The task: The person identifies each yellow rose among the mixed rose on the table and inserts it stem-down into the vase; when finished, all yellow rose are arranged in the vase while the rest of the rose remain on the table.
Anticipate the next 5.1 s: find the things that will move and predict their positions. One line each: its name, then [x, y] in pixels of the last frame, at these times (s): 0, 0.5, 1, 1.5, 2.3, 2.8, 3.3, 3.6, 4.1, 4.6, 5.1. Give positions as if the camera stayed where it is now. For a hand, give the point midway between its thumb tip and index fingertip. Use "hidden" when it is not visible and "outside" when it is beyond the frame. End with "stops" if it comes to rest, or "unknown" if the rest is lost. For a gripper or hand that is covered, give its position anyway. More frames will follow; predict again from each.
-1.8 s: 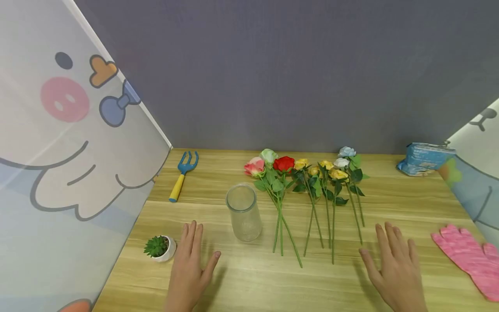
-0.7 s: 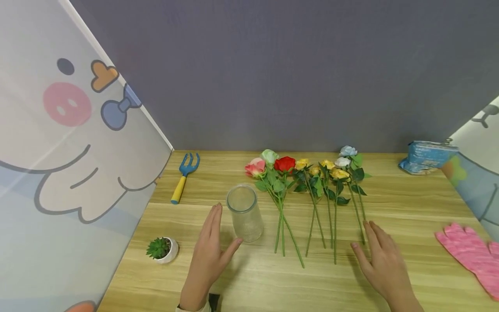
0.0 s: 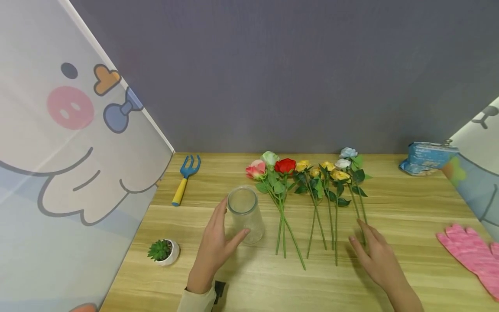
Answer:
yellow rose: [338, 197] [338, 197] [338, 197] [338, 197] [338, 197] [337, 196] [338, 196] [340, 194] [343, 189] [348, 184] [357, 179]
right hand: [359, 232] [356, 226] [355, 219] [352, 211] [346, 210] [343, 213] [345, 213] [347, 211] [347, 207] [348, 202] [352, 196]

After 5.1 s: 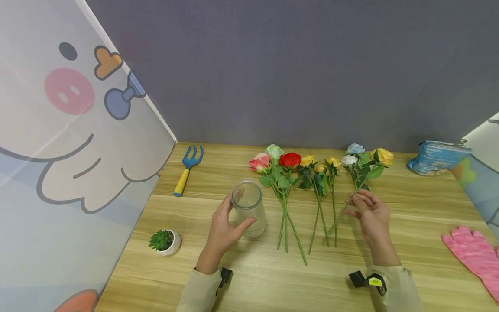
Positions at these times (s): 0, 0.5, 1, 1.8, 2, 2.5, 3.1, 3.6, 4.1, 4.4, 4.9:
yellow rose: [366, 179] [373, 180] [381, 183] [389, 185] [390, 185] [390, 182] [388, 176] [381, 174] [369, 170] [366, 169] [347, 163]
right hand: [359, 195] [364, 194] [367, 193] [370, 193] [371, 193] [369, 189] [359, 185] [348, 184] [338, 180] [330, 181] [314, 178]

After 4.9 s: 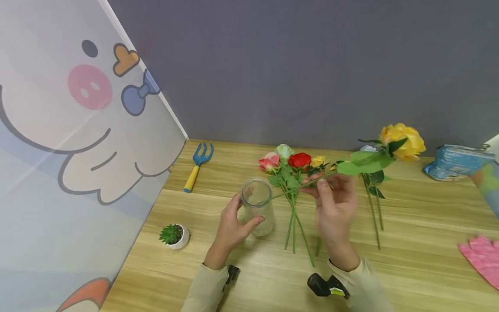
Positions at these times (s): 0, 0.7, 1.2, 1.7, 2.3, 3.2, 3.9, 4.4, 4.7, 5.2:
yellow rose: [359, 164] [314, 152] [298, 150] [285, 147] [263, 150] [250, 185] [249, 192] stops
right hand: [324, 178] [290, 173] [279, 173] [269, 173] [255, 176] [254, 177] [334, 169] [355, 176] [353, 180] [341, 190]

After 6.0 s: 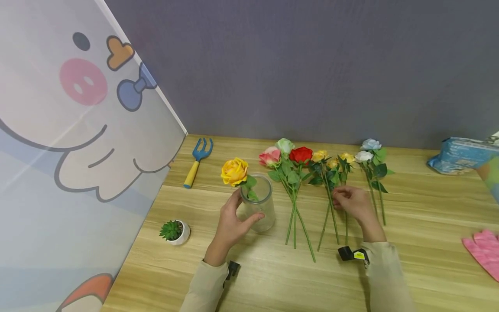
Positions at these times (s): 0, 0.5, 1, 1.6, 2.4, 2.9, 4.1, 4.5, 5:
yellow rose: [327, 182] [327, 182] [327, 182] [329, 179] [335, 171] [349, 165] [400, 163] [402, 164] [404, 163]
right hand: [337, 196] [334, 197] [334, 198] [337, 197] [341, 189] [349, 182] [372, 173] stops

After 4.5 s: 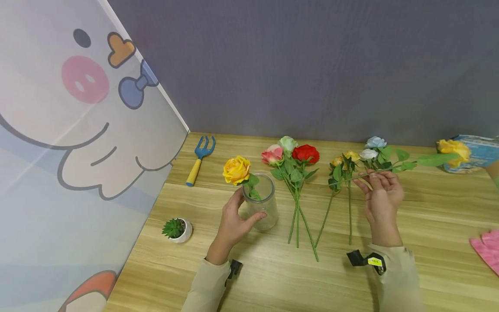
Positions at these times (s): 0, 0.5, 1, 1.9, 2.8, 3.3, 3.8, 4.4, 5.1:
yellow rose: [409, 163] [411, 162] [415, 160] [422, 158] [416, 154] [413, 159] [402, 161] [397, 150] [387, 148]
right hand: [379, 172] [380, 171] [382, 170] [383, 171] [381, 171] [369, 176] [360, 178] [349, 170] [338, 166]

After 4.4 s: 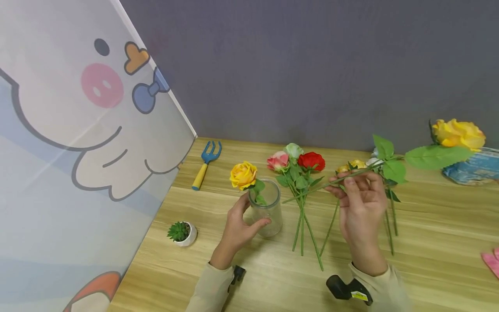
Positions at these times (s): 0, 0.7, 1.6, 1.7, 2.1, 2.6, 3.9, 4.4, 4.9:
yellow rose: [402, 157] [392, 154] [359, 150] [353, 149] [335, 148] [304, 149] [285, 149] [274, 152] [269, 187]
right hand: [353, 175] [343, 171] [316, 170] [313, 170] [301, 171] [287, 176] [275, 174] [271, 176] [301, 185]

